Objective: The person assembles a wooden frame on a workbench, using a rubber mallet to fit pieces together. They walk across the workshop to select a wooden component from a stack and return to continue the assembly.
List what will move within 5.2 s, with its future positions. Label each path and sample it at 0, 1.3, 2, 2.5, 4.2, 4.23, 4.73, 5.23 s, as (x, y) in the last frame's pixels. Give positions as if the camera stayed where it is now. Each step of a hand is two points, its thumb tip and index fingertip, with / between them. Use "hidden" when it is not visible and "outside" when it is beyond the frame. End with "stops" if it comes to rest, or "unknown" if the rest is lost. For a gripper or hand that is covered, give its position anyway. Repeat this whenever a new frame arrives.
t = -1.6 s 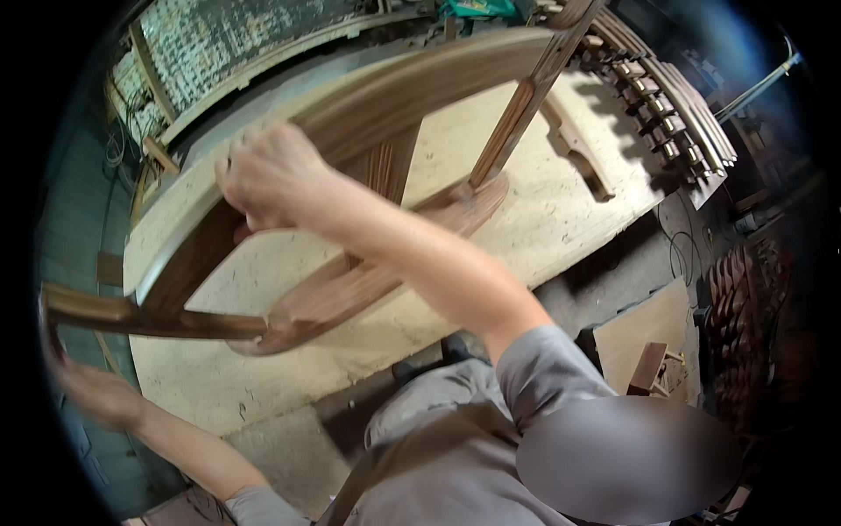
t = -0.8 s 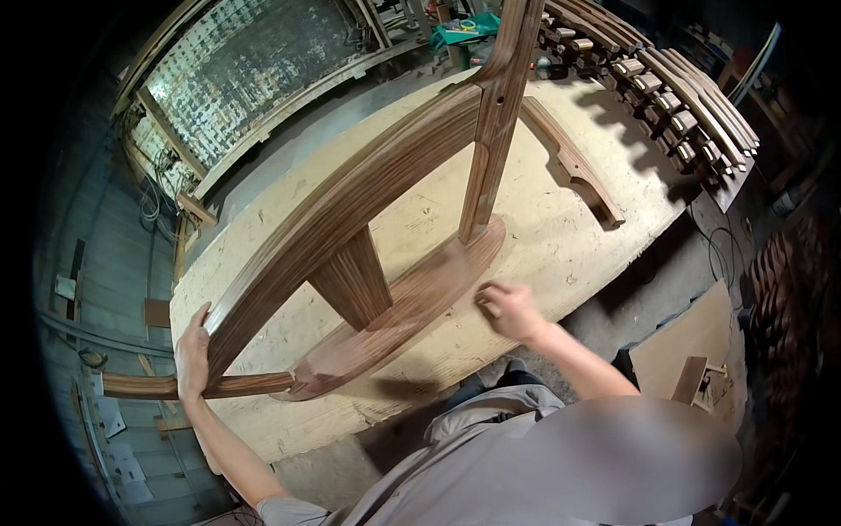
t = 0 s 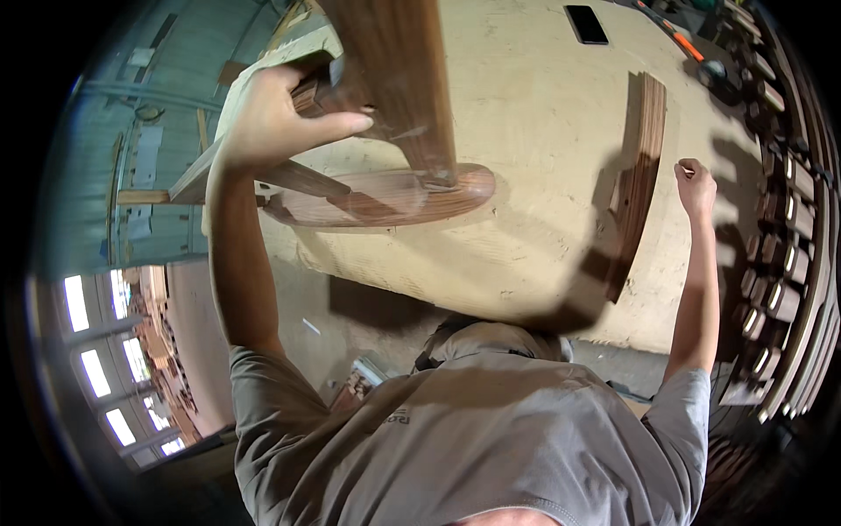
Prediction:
H-shaped wooden frame: (309, 112) (233, 159) (270, 118) (273, 111) (251, 131) (251, 129) (255, 128) (249, 141)
tapered wooden slat with tenons: (302, 180) (242, 198) (302, 175) (315, 157) (292, 178) (292, 176) (294, 178) (275, 192)
rubber mallet with orange handle: (696, 58) (696, 58) (638, 273) (557, 277) (602, 242) stops
left hand: (363, 121)/(351, 80) (363, 122)/(349, 80) (265, 82)/(282, 91) (267, 81)/(289, 86) (245, 141)/(227, 115) (245, 141)/(227, 114) (248, 137)/(225, 113) (246, 152)/(204, 133)
right hand: (677, 167)/(680, 164) (680, 61)/(688, 57) (638, 231)/(638, 232) (578, 259)/(577, 255) (606, 257)/(611, 242) (606, 258)/(611, 242) (600, 258)/(611, 243) (593, 269)/(602, 251)

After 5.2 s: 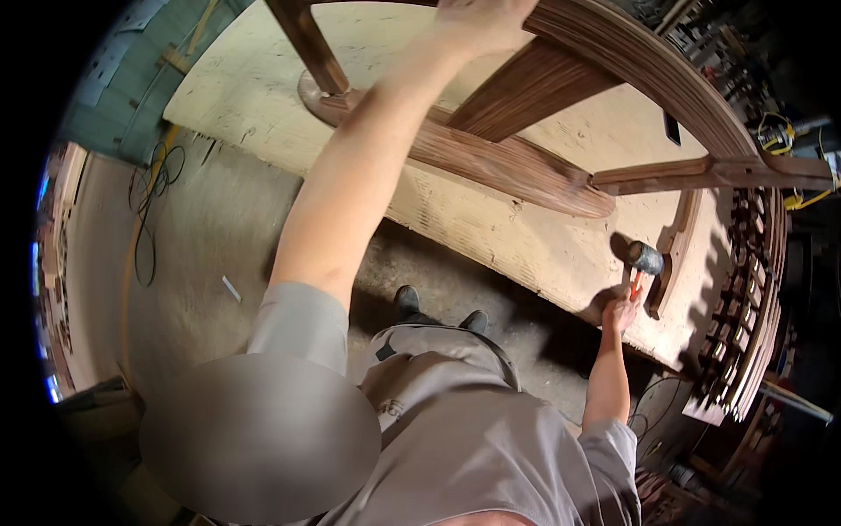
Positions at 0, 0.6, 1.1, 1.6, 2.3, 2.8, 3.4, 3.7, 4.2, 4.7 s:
H-shaped wooden frame: (605, 39) (588, 36) (578, 8) (558, 35) (566, 11) outside outside outside (550, 45) (524, 28)
tapered wooden slat with tenons: (528, 89) (535, 96) (525, 71) (515, 88) (520, 62) (543, 26) (503, 32) (500, 50) (476, 79) (511, 68)
rubber mallet with orange handle: (637, 280) (633, 288) (633, 288) (633, 288) (617, 292) (553, 184) (608, 304) stops
left hand: (532, 24)/outside (519, 18)/outside outside (498, 4)/outside outside outside outside outside (493, 32)/(512, 21) (471, 138)/(475, 115)
right hand: (623, 295)/(630, 283) (616, 256)/(616, 246) (682, 68)/(672, 40) (625, 84)/(620, 69) (604, 299)/(603, 302) (541, 212)/(550, 215) (591, 315)/(607, 317) (575, 255)/(589, 253) (571, 188)/(598, 207) (599, 202)/(599, 211)

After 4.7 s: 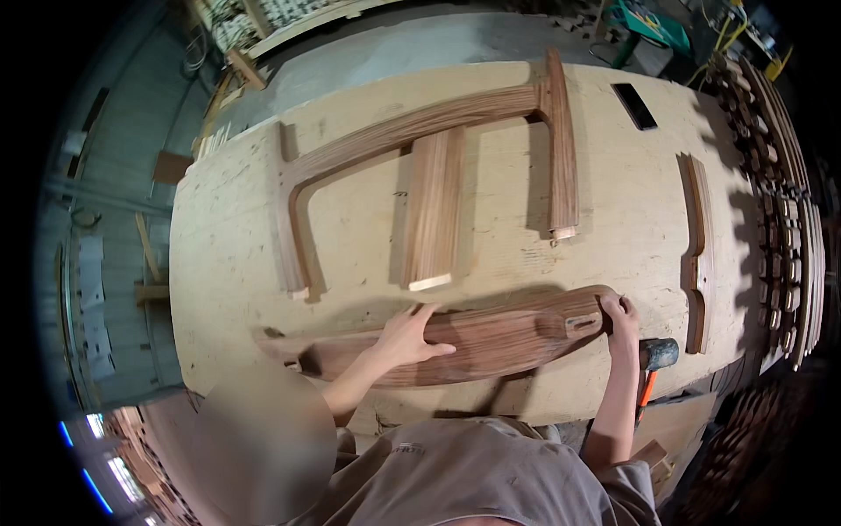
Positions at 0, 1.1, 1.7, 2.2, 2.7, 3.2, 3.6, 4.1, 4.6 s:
H-shaped wooden frame: (418, 125) (418, 125) (418, 125) (418, 125) (418, 125) (418, 125) (428, 122) (409, 130) (391, 120)
long oval wooden armrest with mortises: (453, 346) (435, 429) (437, 426) (421, 400) (412, 378) (402, 384) stops
tapered wooden slat with tenons: (434, 210) (434, 210) (434, 210) (434, 210) (434, 210) (439, 204) (442, 200) (484, 224) (404, 326)
left hand: (448, 345)/(436, 305) (437, 439)/(443, 414) (441, 445)/(431, 413) (426, 415)/(421, 383) (373, 329)/(358, 307) (354, 207)/(332, 174) (384, 154)/(371, 126) (389, 154)/(374, 124) (339, 240)/(342, 223)
right hand: (605, 299)/(609, 294) (615, 445)/(614, 438) (610, 446)/(611, 437) (599, 400)/(598, 392) (567, 343)/(585, 332) (413, 269)/(455, 233) (428, 266)/(462, 228) (470, 298)/(506, 258) (456, 405)/(437, 358)

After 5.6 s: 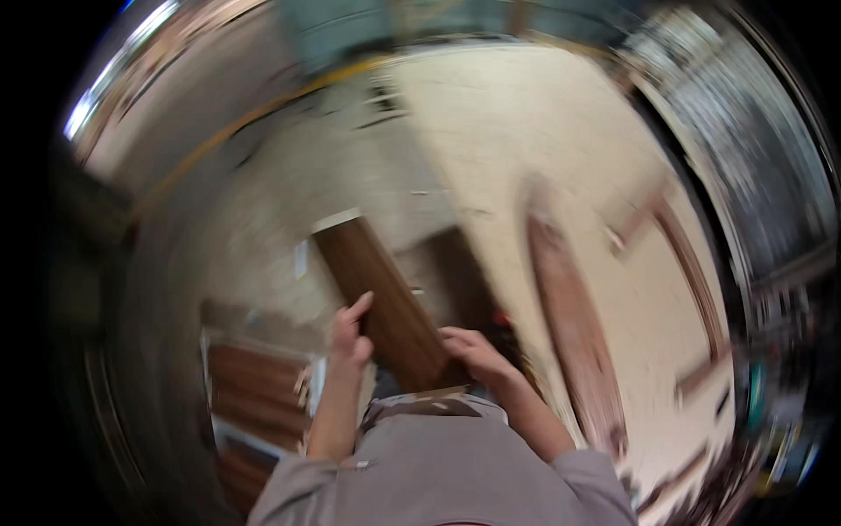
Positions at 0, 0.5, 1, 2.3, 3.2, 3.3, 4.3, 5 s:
tapered wooden slat with tenons: (381, 305) (227, 253) (153, 195) (181, 116) (223, 46) (222, 46) (255, 3) outside
left hand: (365, 294)/(371, 286) (205, 255)/(220, 245) (144, 207)/(155, 190) (183, 118)/(179, 124) (220, 49)/(218, 52) (221, 49)/(218, 52) (254, 5)/(251, 8) outside
right hand: (440, 343)/(432, 342) (440, 294)/(442, 296) (363, 198)/(368, 200) (262, 64)/(266, 66) (278, 35)/(280, 36) (284, 28)/(285, 30) outside outside

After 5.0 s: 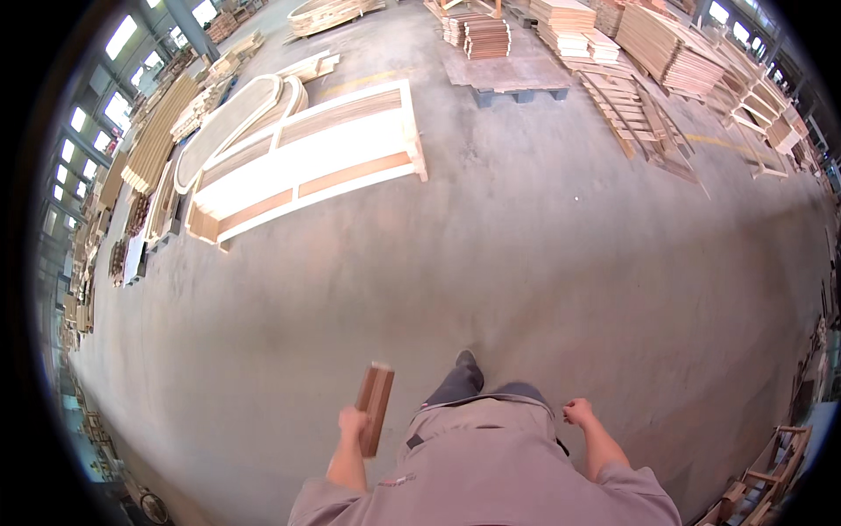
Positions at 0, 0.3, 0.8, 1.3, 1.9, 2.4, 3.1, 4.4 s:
tapered wooden slat with tenons: (372, 409) (370, 263) (372, 167) (391, 58) (406, 22) (451, 20) (465, 27) hidden
tapered wooden slat with tenons: hidden hidden (488, 36) (488, 36) (488, 36) (488, 36) (491, 37) (506, 68)
left hand: (370, 419)/(360, 414) (361, 273)/(351, 268) (370, 170)/(361, 170) (389, 59)/(381, 59) (402, 20)/(397, 20) (447, 18)/(446, 18) (456, 26)/(459, 22) (502, 65)/(504, 68)
right hand: (566, 408)/(565, 408) (553, 332)/(553, 333) (531, 177)/(532, 181) (516, 113)/(517, 117) (479, 62)/(481, 66) (475, 46)/(481, 54) (483, 41)/(485, 47) (492, 66)/(494, 81)

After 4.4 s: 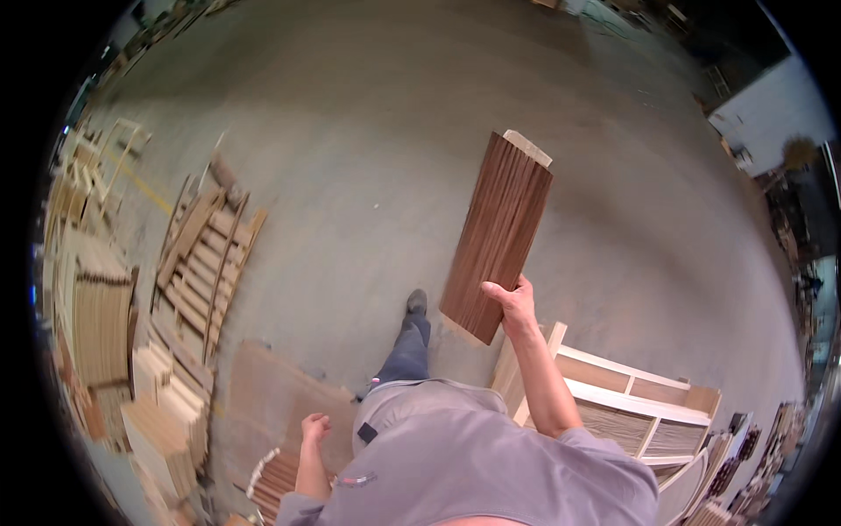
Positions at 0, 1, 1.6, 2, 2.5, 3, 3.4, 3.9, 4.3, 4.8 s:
tapered wooden slat with tenons: (497, 237) (673, 110) (693, 104) (685, 73) (689, 54) (680, 36) (668, 23) (661, 13) (648, 3) outside
left hand: (329, 416)/(326, 412) (481, 175)/(477, 178) (596, 58)/(593, 60) (597, 92)/(594, 93) (631, 51)/(627, 52) (626, 59)/(626, 59) (628, 49)/(628, 50) (622, 16)/(620, 16) (627, 30)/(626, 31) outside
right hand: (488, 284)/(494, 264) (664, 116)/(662, 121) (683, 107)/(686, 112) (681, 81)/(681, 81) (686, 60)/(685, 60) (678, 41)/(677, 41) (668, 29)/(667, 28) (661, 18)/(660, 18) (648, 8)/(647, 9) outside

